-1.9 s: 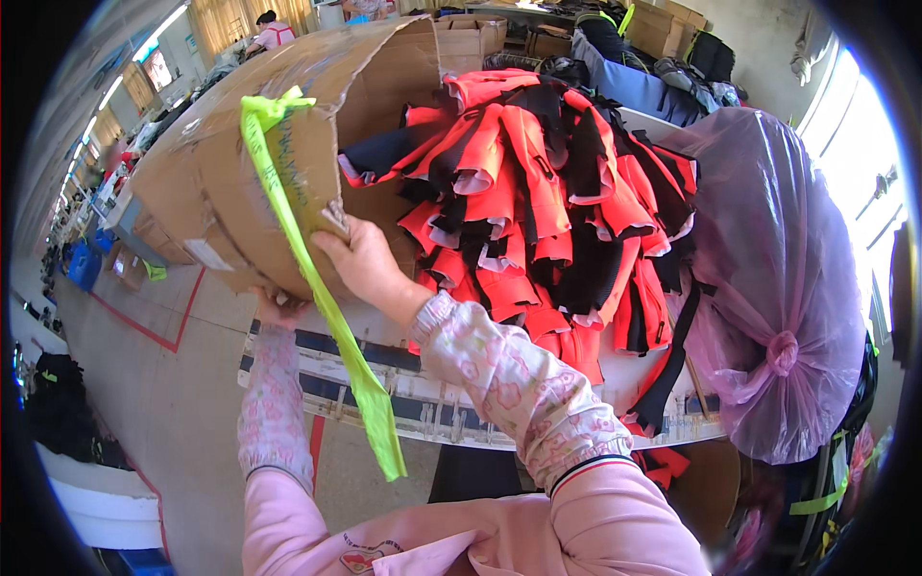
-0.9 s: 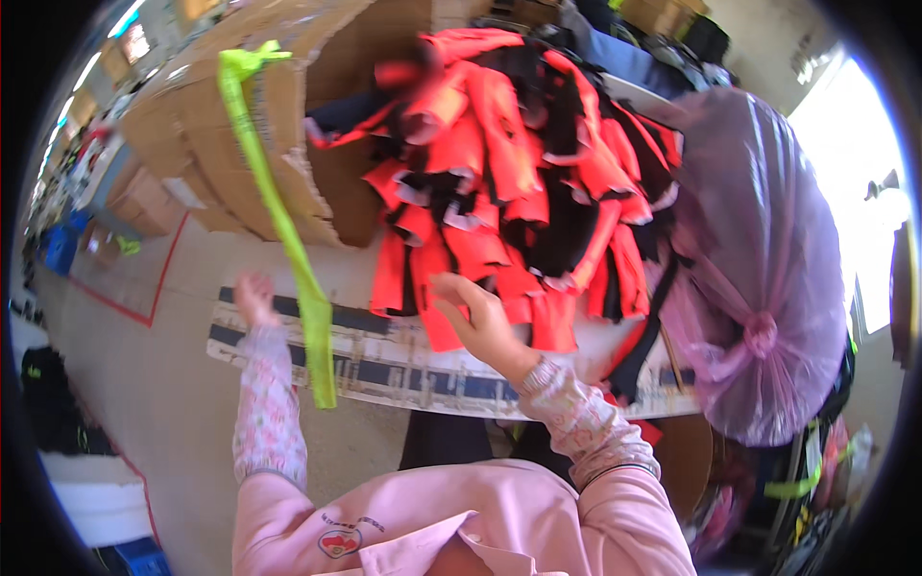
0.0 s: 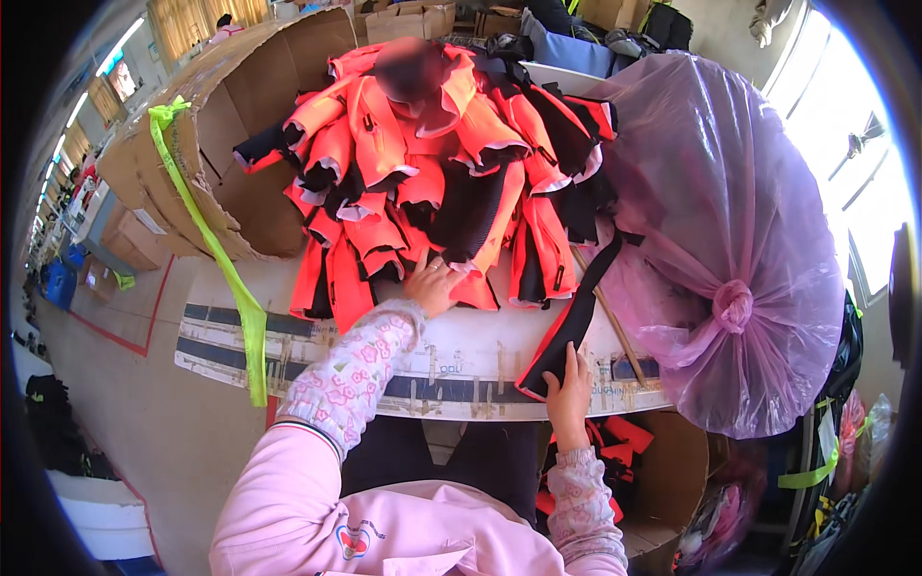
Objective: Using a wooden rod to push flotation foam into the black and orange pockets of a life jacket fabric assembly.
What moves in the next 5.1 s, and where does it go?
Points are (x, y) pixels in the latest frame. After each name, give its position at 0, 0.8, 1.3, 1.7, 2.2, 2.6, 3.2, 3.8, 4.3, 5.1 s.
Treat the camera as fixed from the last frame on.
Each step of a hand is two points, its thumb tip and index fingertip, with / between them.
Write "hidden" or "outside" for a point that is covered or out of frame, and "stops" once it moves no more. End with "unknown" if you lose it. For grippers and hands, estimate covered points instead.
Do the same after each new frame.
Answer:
black and orange fabric pocket with strap: (559, 346) (500, 382) (509, 385) (510, 385) (515, 410) (510, 407) (506, 380) (510, 376) (523, 390) (523, 386)
wooden rod: (612, 320) (612, 320) (612, 320) (612, 320) (612, 320) (612, 320) (613, 321) (544, 482) (543, 461) (538, 462)
left hand: (454, 303)/(468, 267) (478, 440)/(480, 406) (479, 421)/(491, 423) (492, 413)/(507, 419) (500, 439)/(506, 425) (505, 439)/(519, 443) (505, 423)/(519, 424) (509, 418)/(523, 422) (518, 432)/(523, 438) (516, 441)/(523, 441)
right hand: (552, 376)/(576, 345) (498, 428)/(517, 382) (523, 428)/(518, 393) (523, 431)/(517, 397) (495, 373)/(530, 338) (490, 376)/(520, 340) (630, 354)/(633, 346) (581, 536)/(577, 531) (555, 491)/(557, 492) (541, 496)/(543, 499)

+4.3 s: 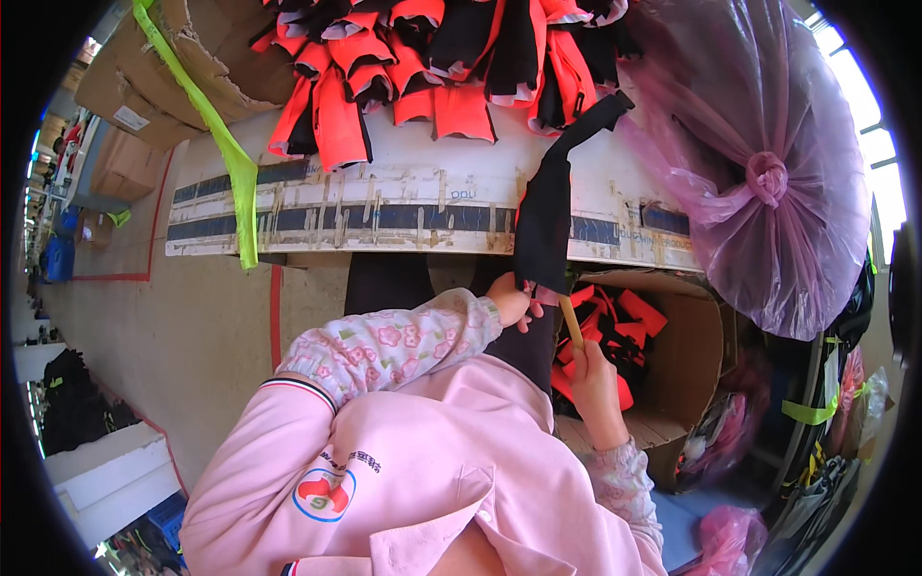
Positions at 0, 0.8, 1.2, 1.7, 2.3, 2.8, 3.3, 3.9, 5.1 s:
black and orange fabric pocket with strap: (543, 228) (544, 225) (540, 221) (561, 239) (551, 224) (490, 183) (525, 208) (515, 214) (543, 200)
wooden rod: (568, 310) (562, 311) (545, 293) (566, 314) (558, 305) (550, 290) (634, 165) (638, 188) (638, 188)
left hand: (536, 281)/(541, 290) (534, 292)/(541, 294) (539, 300)/(542, 299) (541, 289)/(551, 290) (531, 287)/(542, 296) (487, 246)/(501, 250) (513, 265)/(523, 280) (509, 273)/(521, 287) (541, 270)/(554, 270)
right hand: (579, 351)/(580, 353) (563, 355)/(565, 361) (544, 303)/(540, 315) (565, 327)/(551, 336) (558, 324)/(541, 335) (596, 345)/(593, 346) (668, 226)/(672, 221) (722, 161)/(728, 157) (593, 301)/(588, 277)

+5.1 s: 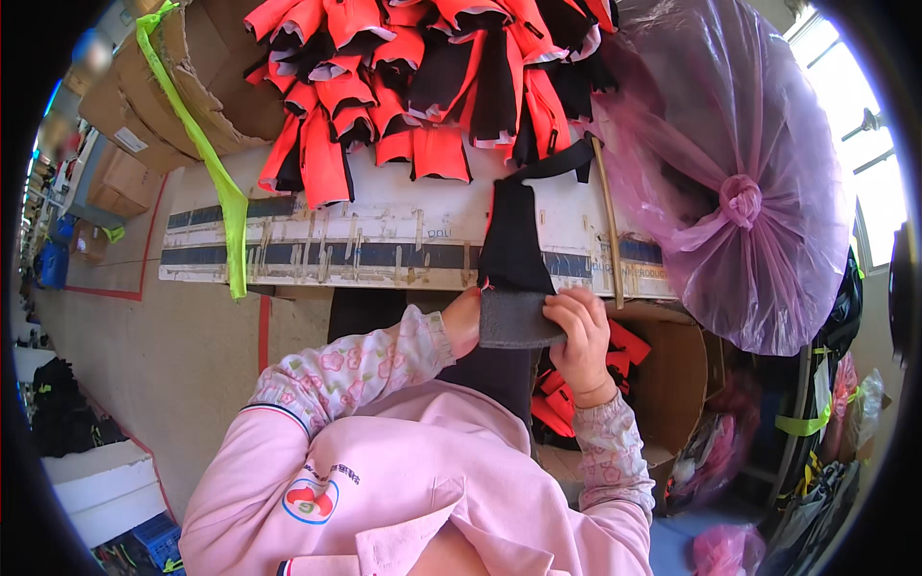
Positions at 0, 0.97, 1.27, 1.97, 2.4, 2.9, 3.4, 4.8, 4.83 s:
black and orange fabric pocket with strap: (513, 238) (511, 247) (507, 241) (505, 240) (501, 240) (507, 238) (501, 234) (554, 237) (560, 234)
left hand: (511, 305)/(524, 304) (507, 322)/(513, 318) (513, 309)/(520, 306) (492, 312)/(497, 311) (497, 293)/(501, 301) (494, 309)/(499, 312) (485, 291)/(494, 304) (500, 265)/(521, 286) (497, 248)/(522, 269)
right hand: (561, 333)/(554, 310) (492, 360)/(498, 343) (502, 336)/(506, 344) (479, 315)/(478, 313) (531, 301)/(526, 264) (502, 322)/(495, 289) (495, 313)/(495, 284) (566, 294)/(570, 280) (578, 289)/(583, 274)

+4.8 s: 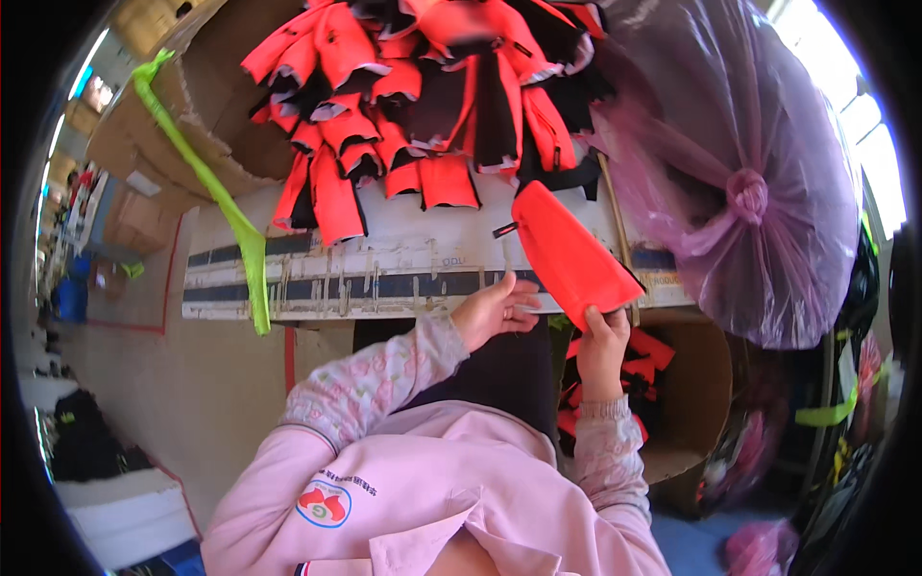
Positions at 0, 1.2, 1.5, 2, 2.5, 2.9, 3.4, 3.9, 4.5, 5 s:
black and orange fabric pocket with strap: (571, 253) (509, 185) (516, 198) (521, 216) (533, 250) (546, 253) (572, 236) hidden hidden hidden
black and orange fabric pocket with strap: (496, 112) (496, 112) (496, 112) (496, 112) (496, 112) (496, 112) (496, 112) (496, 112) (525, 214) (487, 254)
wooden rod: (619, 230) (595, 326) (575, 328) (568, 330) (562, 344) (572, 351) (756, 350) (647, 277) (619, 215) (619, 215)
left hand: (511, 273)/(536, 291) (470, 144)/(488, 142) (483, 160)/(498, 157) (506, 184)/(515, 180) (535, 229)/(539, 223) (545, 237)/(550, 228) (575, 236)/(580, 223) (516, 211)/(497, 188) (502, 278)/(506, 255) (482, 348)/(473, 313)
right hand: (592, 307)/(597, 291) (620, 402)/(616, 393) (610, 399)/(603, 401) (604, 382)/(598, 393) (556, 345)/(550, 361) (570, 353)/(565, 371) (716, 404)/(704, 405) (660, 337)/(661, 332) (547, 273)/(562, 240) (510, 296)/(521, 263)

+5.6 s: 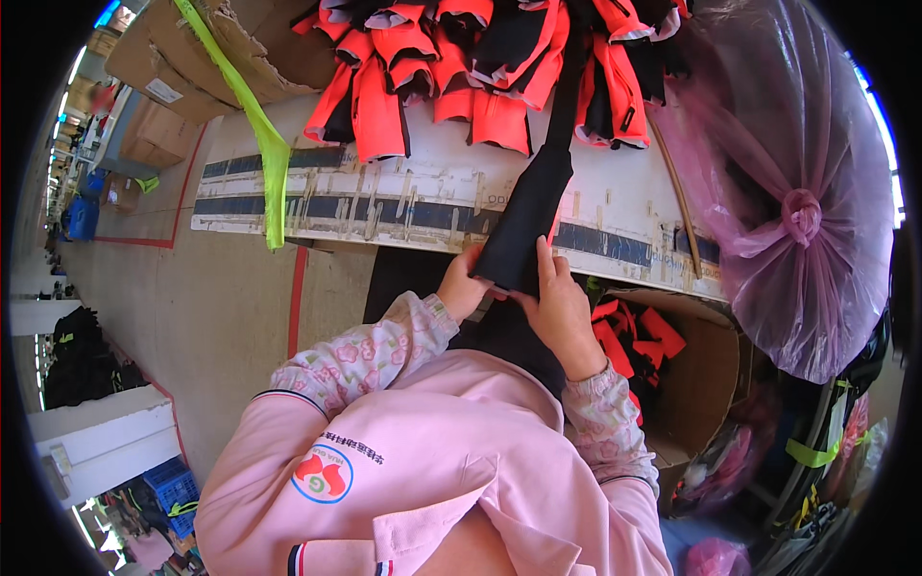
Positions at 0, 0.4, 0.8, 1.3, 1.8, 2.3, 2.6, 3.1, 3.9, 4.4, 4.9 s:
black and orange fabric pocket with strap: (526, 220) (527, 221) (528, 216) (536, 221) (539, 222) (535, 223) (536, 224) (539, 228) (548, 219) (565, 224) (554, 203)
wooden rod: (677, 190) (677, 190) (677, 190) (677, 190) (670, 173) (667, 205) (566, 355) (562, 314) (567, 330) (552, 300) (573, 336)
left hand: (501, 268)/(502, 256) (504, 277)/(511, 279) (514, 267)/(526, 265) (517, 278)/(532, 271) (528, 271)/(544, 277) (532, 269)/(546, 270) (524, 275)/(536, 272) (536, 284)/(550, 291) (548, 279)/(558, 285) (545, 281)/(555, 289) (527, 271)/(538, 270)
right hand: (527, 291)/(548, 242) (538, 292)/(548, 246) (550, 279)/(549, 241) (506, 215)/(541, 170) (674, 225)/(680, 202) (674, 290)/(670, 292) (607, 434)/(598, 433) (569, 337)/(561, 352) (572, 398)/(555, 411) (546, 306)/(532, 316) (589, 398)/(592, 401)

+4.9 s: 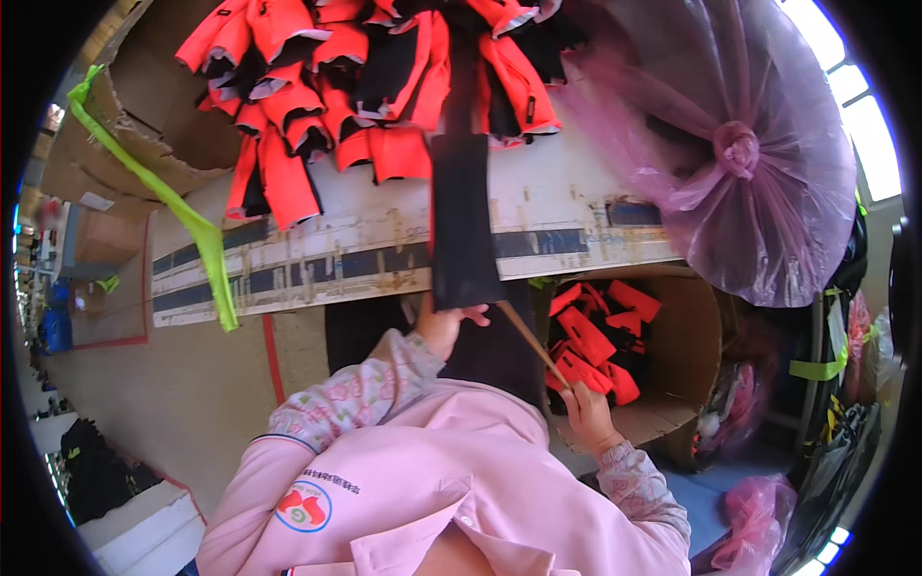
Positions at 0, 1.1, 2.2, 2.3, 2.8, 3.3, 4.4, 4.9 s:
black and orange fabric pocket with strap: (462, 223) (447, 222) (460, 210) (464, 204) (471, 201) (482, 221) stops
wooden rod: (530, 340) (616, 188) (616, 188) (616, 188) (616, 188) (616, 188) hidden hidden
gray foam pad: hidden (655, 127) (711, 211) (664, 243) (496, 307) hidden hidden hidden
left hand: (464, 291)/(475, 287) (457, 281)/(471, 286) (471, 262)/(492, 268) (475, 254)/(497, 260) (501, 259)/(517, 255) (499, 295)/(506, 283) (498, 287)/(500, 277) (493, 290)/(498, 273)
right hand: (565, 393)/(569, 395) (661, 132)/(663, 126) (743, 280)/(756, 275) (741, 322)/(751, 306) (542, 366)/(510, 351) (495, 298)/(494, 293) (489, 301)/(486, 296) (477, 291)/(481, 291)

